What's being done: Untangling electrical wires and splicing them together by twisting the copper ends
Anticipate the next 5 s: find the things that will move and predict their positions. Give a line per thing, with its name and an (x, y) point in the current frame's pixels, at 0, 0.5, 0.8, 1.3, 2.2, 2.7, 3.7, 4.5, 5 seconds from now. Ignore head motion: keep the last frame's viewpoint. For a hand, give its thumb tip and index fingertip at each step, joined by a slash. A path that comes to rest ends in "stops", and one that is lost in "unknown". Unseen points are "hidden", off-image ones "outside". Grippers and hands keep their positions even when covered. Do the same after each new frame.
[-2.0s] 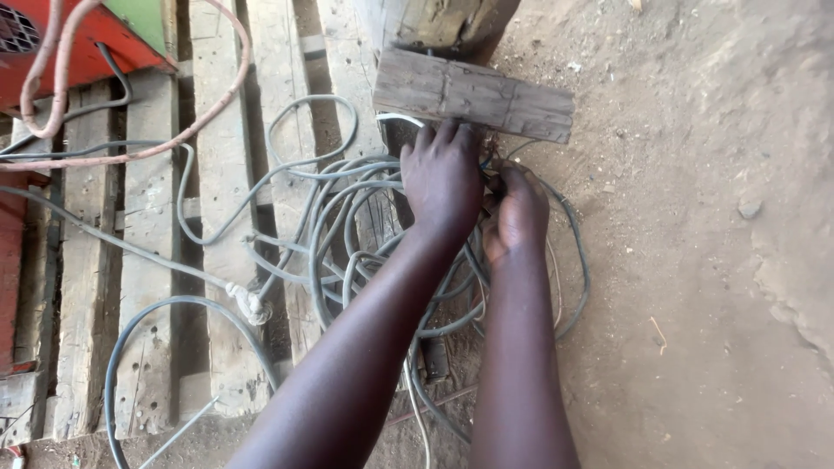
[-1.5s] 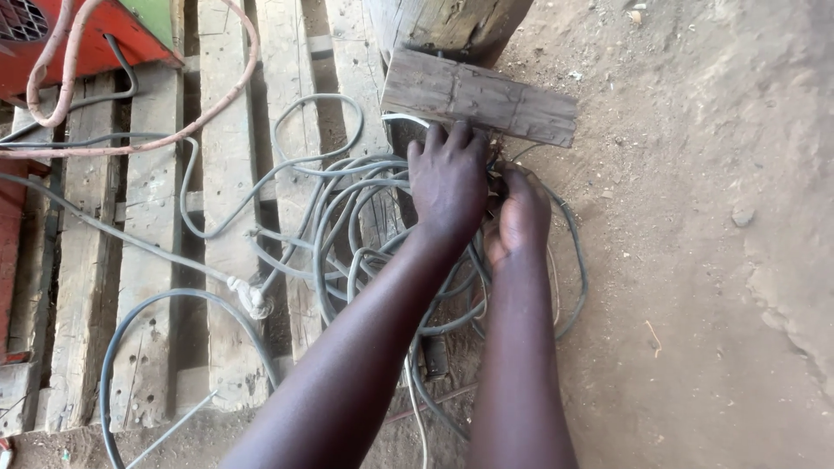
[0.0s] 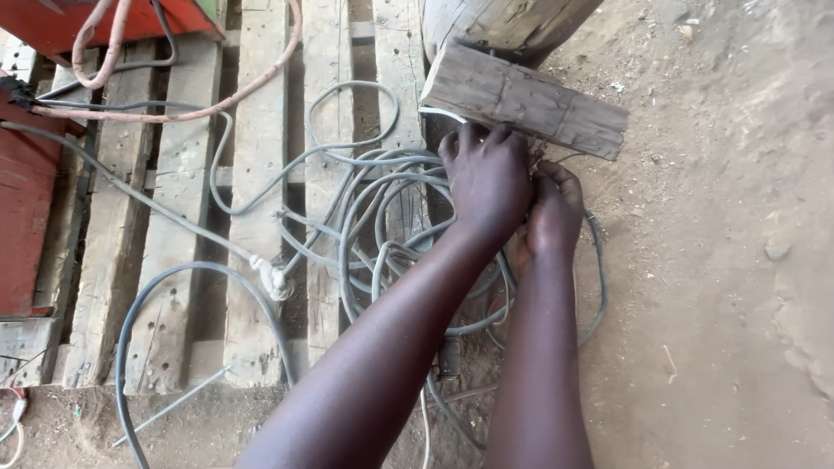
white extension cable: (425, 417) (425, 417) (425, 417) (425, 417) (393, 287) outside hidden hidden hidden
left hand: (529, 165)/(519, 157) (516, 155)/(519, 159) (518, 155)/(521, 158) (519, 157)/(520, 157) (312, 169)/(321, 167) outside unknown
right hand: (537, 169)/(539, 162) (536, 160)/(537, 151) (537, 162)/(538, 158) (536, 169)/(546, 149) (388, 212)/(384, 213) outside unknown

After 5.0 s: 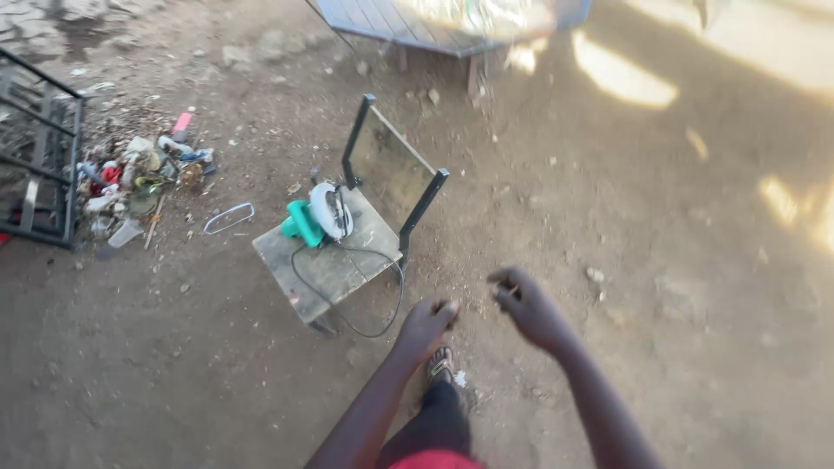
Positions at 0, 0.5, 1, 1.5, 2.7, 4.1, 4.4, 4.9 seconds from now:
green angle grinder with dark cord: hidden (477, 5) (477, 5) (477, 5) (485, 2) outside outside outside
left hand: (457, 307)/(458, 318) (550, 131)/(550, 140) (512, 59)/(515, 69) (509, 3)/(510, 13) (488, 15)/(484, 30) outside outside outside
right hand: (497, 294)/(494, 283) (624, 131)/(618, 134) (590, 10)/(583, 20) outside outside outside outside outside

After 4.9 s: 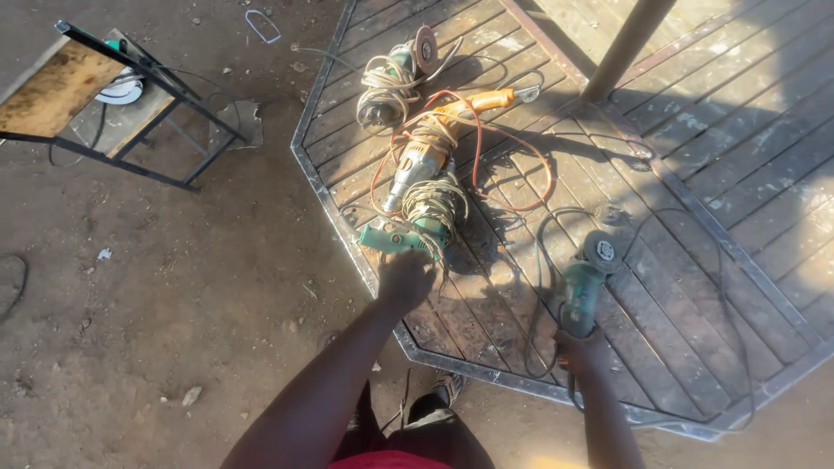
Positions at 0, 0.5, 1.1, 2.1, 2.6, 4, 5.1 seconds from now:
green electric drill with cord: (424, 219) (444, 223) (485, 256) (536, 314) (531, 314) (529, 301) (515, 316)
left hand: (433, 268)/(428, 260) (423, 228)/(410, 228) (525, 296)/(501, 288) (518, 304)/(493, 283) (499, 300)/(488, 288) (447, 218)/(456, 231) (522, 267)/(543, 266)
right hand: (552, 332)/(573, 330) (579, 335)/(594, 327) (482, 308)/(495, 279) (557, 331)/(570, 329) (538, 318)/(556, 308) (599, 304)/(611, 305) (536, 266)/(545, 264)

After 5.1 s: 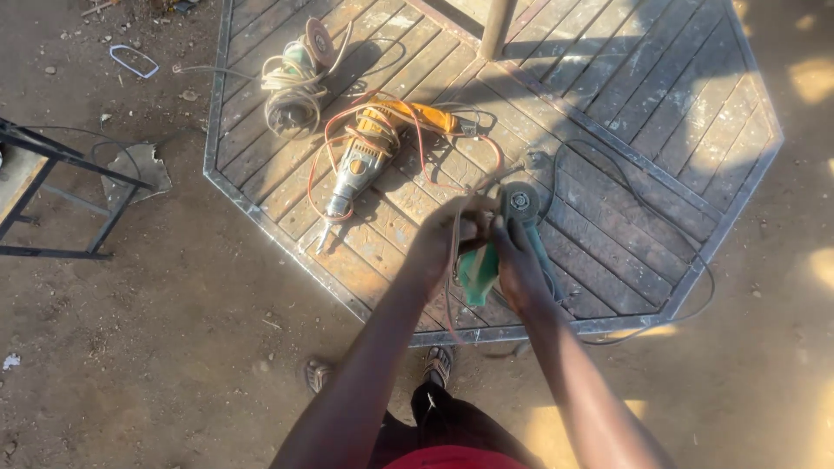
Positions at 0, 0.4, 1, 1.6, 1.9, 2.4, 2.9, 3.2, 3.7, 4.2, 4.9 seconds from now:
green electric drill with cord: (477, 261) (478, 240) (497, 259) (499, 275) (503, 268) (520, 266) (504, 249) (432, 276) outside outside outside
left hand: (470, 213)/(489, 207) (477, 280)/(469, 254) (514, 304)/(499, 282) (445, 312)/(445, 318) (509, 303)/(500, 293) (590, 310)/(572, 270) (537, 269)/(519, 276) (428, 218)/(419, 264) outside/(61, 378) outside outside
right hand: (482, 208)/(491, 208) (462, 251)/(480, 227) (558, 286)/(554, 279) (464, 362)/(460, 344) (527, 426)/(524, 412) (729, 362)/(711, 351) outside (744, 51)/(722, 69) (74, 214)/(29, 202) outside outside

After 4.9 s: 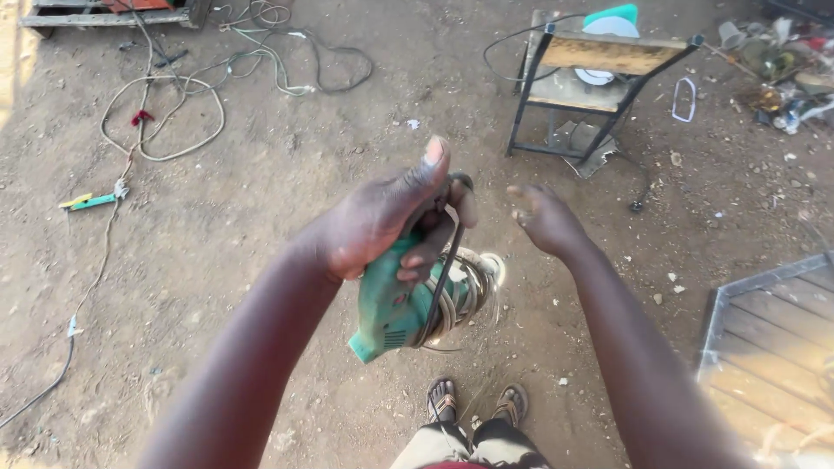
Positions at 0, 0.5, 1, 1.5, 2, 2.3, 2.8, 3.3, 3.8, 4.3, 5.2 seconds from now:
green electric drill with cord: (410, 302) (409, 224) (394, 228) (424, 211) (453, 198) (451, 178) (408, 207) (400, 224) (425, 231) (496, 245) (479, 238)
left hand: (440, 146)/(471, 229) (295, 39)/(391, 101) (365, 76)/(420, 156) (324, 5)/(436, 132) outside/(459, 112) (338, 5)/(463, 174) (330, 17)/(431, 133) (421, 122)/(462, 224) (296, 29)/(444, 133) (433, 155)/(490, 253) (342, 100)/(449, 217)
right hand: (515, 220)/(513, 198) (482, 240)/(409, 255) (495, 264)/(497, 245) (557, 247)/(568, 247) (479, 241)/(492, 182) (512, 205)/(507, 209) (441, 262)/(434, 213) (504, 208)/(487, 196) (462, 335)/(444, 303) (531, 194)/(530, 196) (590, 194)/(582, 200)

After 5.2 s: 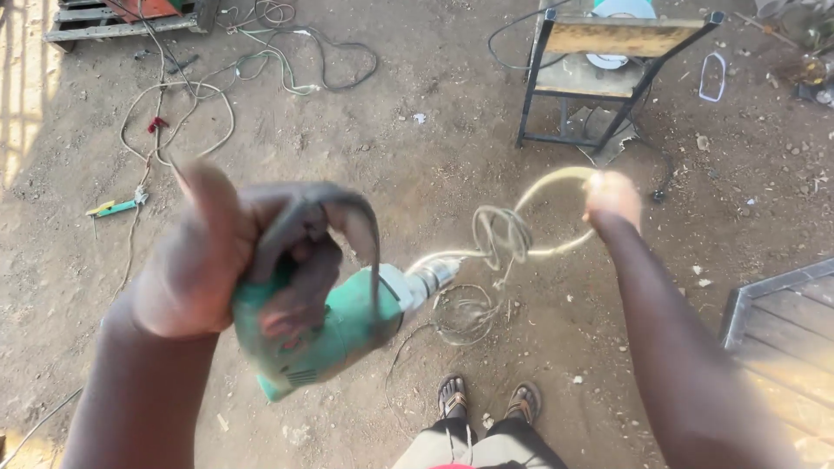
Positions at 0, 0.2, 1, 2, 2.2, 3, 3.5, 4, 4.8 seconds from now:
green electric drill with cord: (332, 326) (336, 306) (300, 320) (380, 280) (403, 247) outside outside outside (568, 26)
left hand: (194, 166)/(367, 262) (181, 124)/(388, 218) (186, 136)/(360, 228) (321, 185)/(336, 213) (340, 173)/(349, 188) outside outside/(279, 20) outside outside
right hand: (590, 194)/(581, 200) (512, 219)/(500, 192) (520, 218)/(511, 212) (376, 322)/(376, 272) (416, 277)/(403, 239) outside outside outside (561, 18)/(569, 23)

